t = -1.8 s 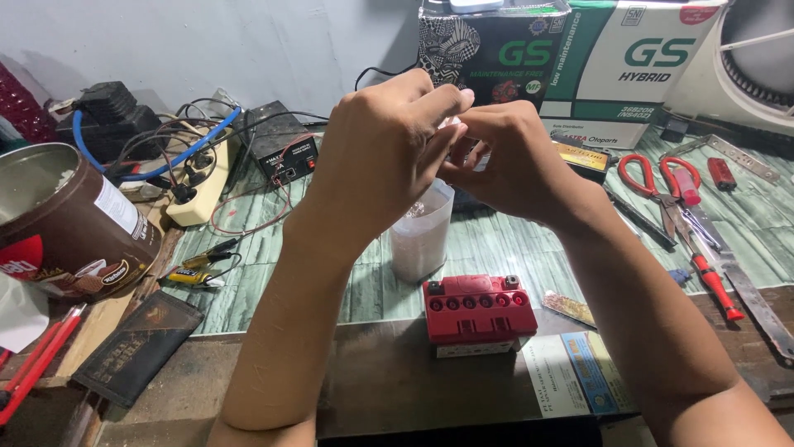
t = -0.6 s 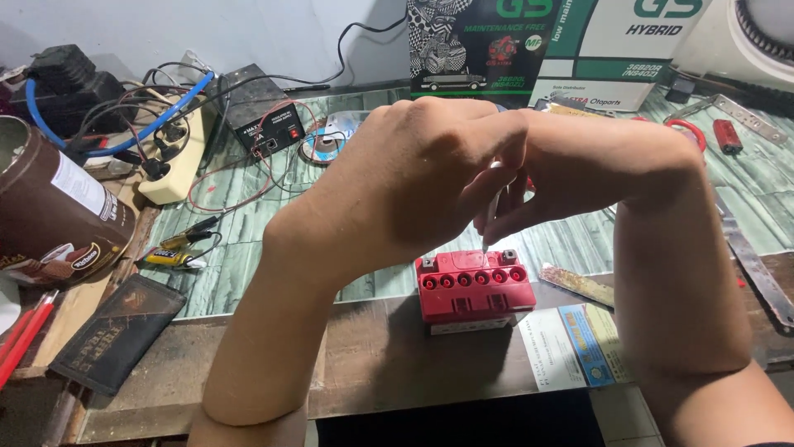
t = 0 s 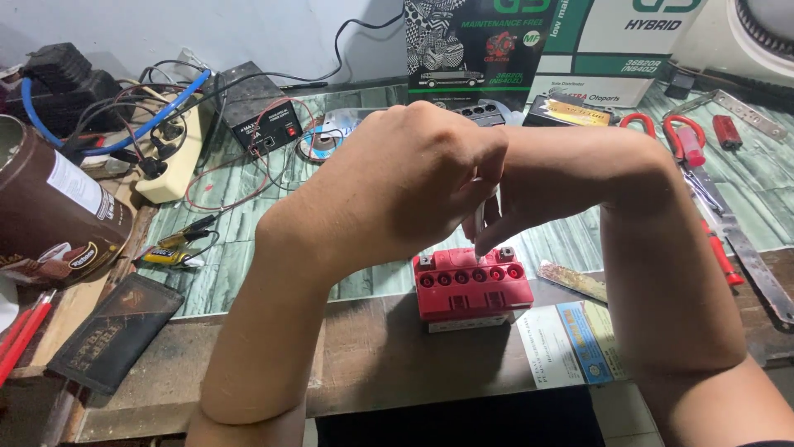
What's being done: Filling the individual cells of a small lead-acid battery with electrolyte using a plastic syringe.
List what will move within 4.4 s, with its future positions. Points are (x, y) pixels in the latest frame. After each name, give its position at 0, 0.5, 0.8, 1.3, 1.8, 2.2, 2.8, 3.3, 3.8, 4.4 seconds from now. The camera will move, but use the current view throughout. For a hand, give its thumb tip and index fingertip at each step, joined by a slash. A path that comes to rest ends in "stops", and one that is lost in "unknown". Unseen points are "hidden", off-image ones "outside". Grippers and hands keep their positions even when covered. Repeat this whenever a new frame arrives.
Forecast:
thin clear plastic syringe: (480, 214) (494, 249) (493, 243) (492, 243) (492, 255) (494, 252) (497, 246) (502, 244) (501, 238) (508, 232)
left hand: (483, 163)/(447, 184) (482, 225)/(488, 211) (500, 246)/(478, 224) (493, 236)/(457, 228) (507, 248)/(483, 232) (495, 231)/(492, 239) (494, 238)/(478, 242) (501, 237)/(488, 239) stops
right hand: (507, 256)/(509, 225) (551, 212)/(540, 199) (516, 230)/(513, 230) (500, 229)/(503, 227) (500, 235)/(516, 243) (507, 234)/(513, 239) (525, 210)/(523, 227) (535, 198)/(541, 213) (528, 196)/(541, 203) (535, 196)/(551, 184)

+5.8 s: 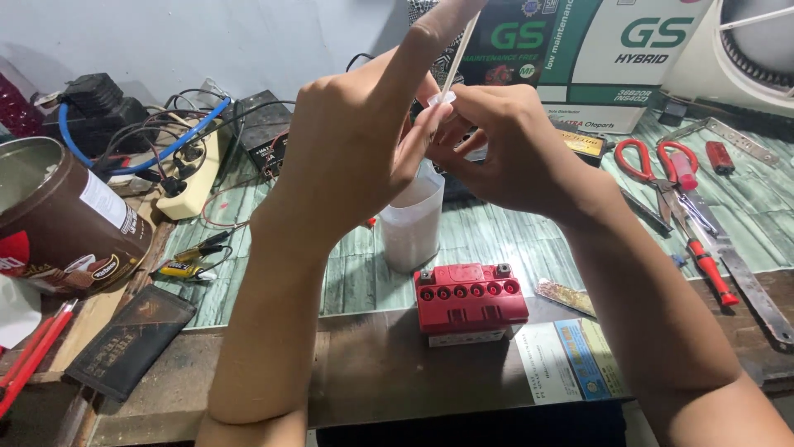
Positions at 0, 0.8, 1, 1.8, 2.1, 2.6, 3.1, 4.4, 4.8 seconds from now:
thin clear plastic syringe: (442, 104) (439, 107) (440, 115) (434, 130) (436, 142) (442, 134) (495, 179) (485, 230) (481, 237)
left hand: (442, 100)/(459, 14) (447, 102)/(462, 18) (442, 104)/(464, 29) (442, 107)/(441, 81) (454, 111)/(435, 114) (462, 108)/(469, 64) (508, 187)/(491, 70) (477, 216)/(452, 213) (473, 222)/(442, 208)
right hand: (425, 152)/(449, 141) (426, 158)/(444, 142) (429, 163)/(447, 144) (429, 168)/(446, 149) (428, 166)/(453, 151) (554, 136)/(562, 113) (512, 184)/(514, 116) (505, 200)/(512, 194) (501, 201)/(506, 199)

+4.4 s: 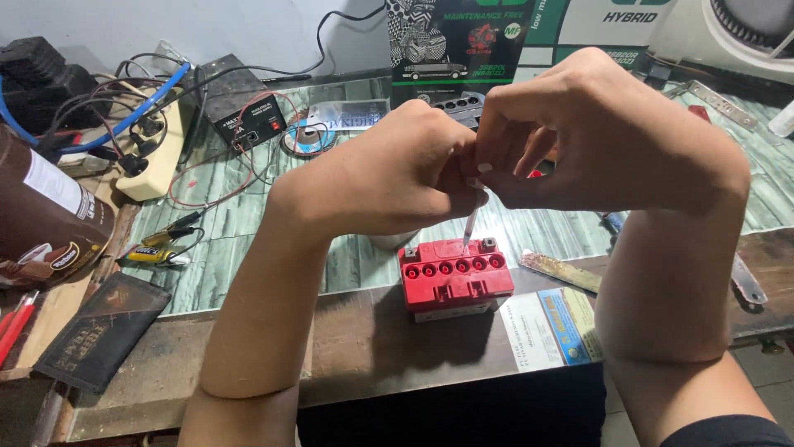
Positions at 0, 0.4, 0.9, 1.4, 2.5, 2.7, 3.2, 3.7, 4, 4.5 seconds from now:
thin clear plastic syringe: (473, 211) (468, 218) (472, 236) (478, 234) (473, 233) (472, 233) (473, 231) (474, 228) stops
left hand: (463, 196)/(437, 195) (459, 201)/(427, 189) (472, 235)/(434, 220) (467, 231)/(468, 234) (466, 225)/(448, 228) (466, 226)/(451, 228) (462, 227)/(460, 231) (466, 228)/(462, 230) (470, 226)/(462, 233) (473, 225)/(462, 233)
right hand: (493, 179)/(501, 172) (489, 179)/(495, 177) (499, 207)/(487, 214) (474, 222)/(479, 217) (498, 196)/(487, 212) (491, 197)/(476, 211) (485, 196)/(498, 201) (479, 193)/(500, 195) (483, 187)/(499, 191) (480, 189)/(502, 185)

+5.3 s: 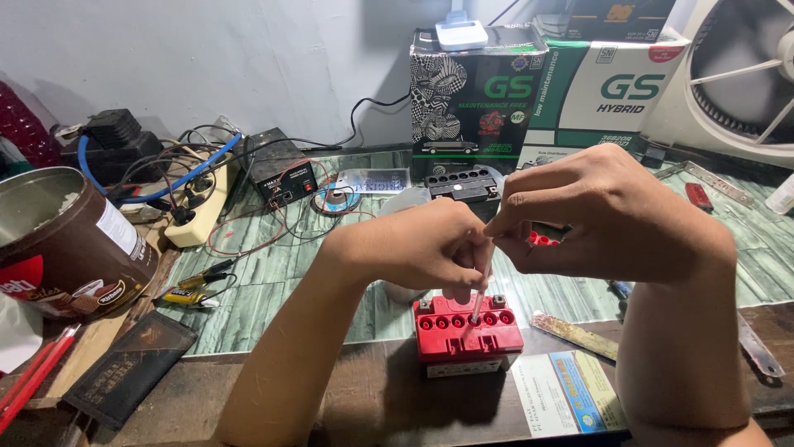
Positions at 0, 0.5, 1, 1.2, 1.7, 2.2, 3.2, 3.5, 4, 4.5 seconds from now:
thin clear plastic syringe: (484, 276) (486, 271) (483, 266) (474, 256) (395, 147) (380, 110) (406, 147) (409, 148) (406, 162) (426, 152)
left hand: (480, 281)/(473, 292) (482, 281)/(470, 288) (476, 281)/(464, 284) (470, 271)/(446, 270) (409, 175)/(407, 168) (389, 122)/(345, 6) (409, 149)/(429, 81) (410, 145)/(435, 96) (417, 141)/(432, 114) (432, 129)/(446, 96)
right hand: (491, 235)/(506, 242) (491, 230)/(507, 236) (490, 217)/(501, 231) (486, 227)/(488, 213) (494, 238)/(473, 147) (507, 257)/(485, 183) (501, 260)/(483, 185) (499, 260)/(484, 186) (501, 260)/(485, 190) (475, 242)/(476, 185)

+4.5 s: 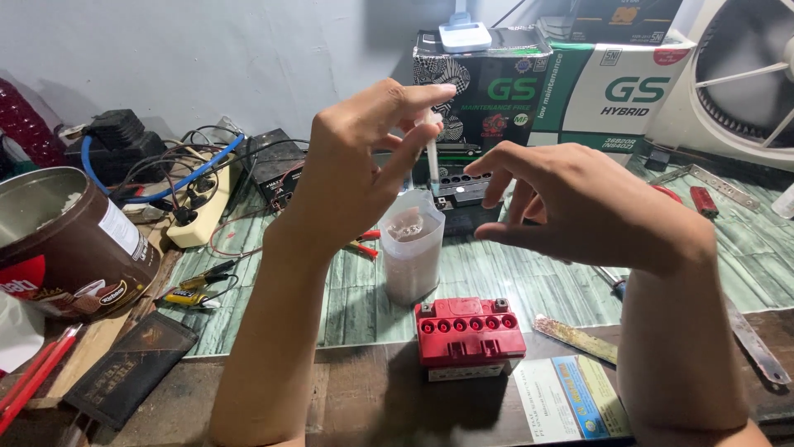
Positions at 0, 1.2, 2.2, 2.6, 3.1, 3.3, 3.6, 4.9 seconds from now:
thin clear plastic syringe: (432, 154) (587, 238) (530, 264) (510, 278) (507, 295) (512, 287) (512, 296) (508, 296)
left hand: (438, 130)/(453, 97) (495, 172)/(497, 145) (533, 188)/(523, 170) (537, 208)/(524, 195) (523, 282)/(516, 277) (525, 279)/(524, 275) (514, 278)/(509, 283) (514, 262)/(523, 272)
right hand: (480, 244)/(481, 187) (571, 251)/(553, 244) (522, 272)/(514, 288) (498, 286)/(498, 291) (505, 308)/(500, 300) (502, 303)/(502, 303) (496, 303)/(494, 300) (520, 289)/(509, 266)

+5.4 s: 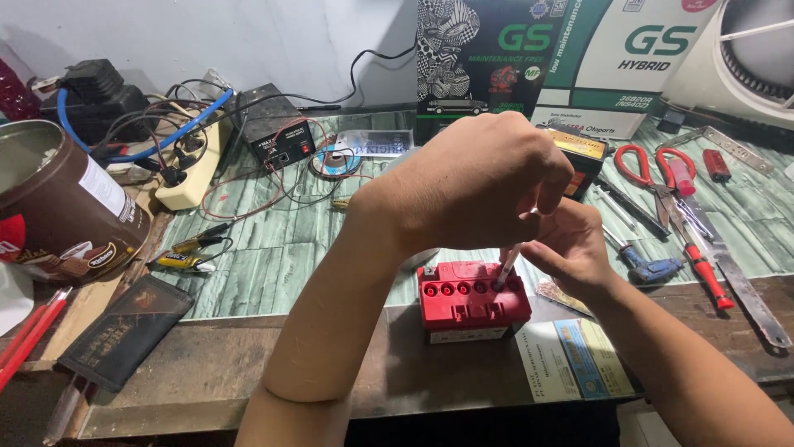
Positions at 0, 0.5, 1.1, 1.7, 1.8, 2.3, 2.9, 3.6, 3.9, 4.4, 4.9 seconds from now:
thin clear plastic syringe: (511, 255) (513, 249) (516, 244) (520, 238) (521, 238) (521, 233) (522, 232) (564, 91) (500, 33) (480, 80) (492, 96)
left hand: (529, 210)/(536, 220) (516, 201)/(535, 211) (518, 199)/(546, 193) (521, 195)/(546, 185) (524, 193)/(545, 185) (530, 182)/(547, 179) (533, 174)/(550, 172) (566, 92)/(598, 26) outside outside outside
right hand: (522, 248)/(510, 216) (522, 246)/(508, 212) (519, 251)/(510, 229) (521, 249)/(506, 222) (522, 250)/(505, 221) (520, 248)/(507, 224) (520, 249)/(508, 227) (517, 166)/(516, 128) (520, 41)/(491, 52) outside/(497, 108) (532, 30)/(494, 87)

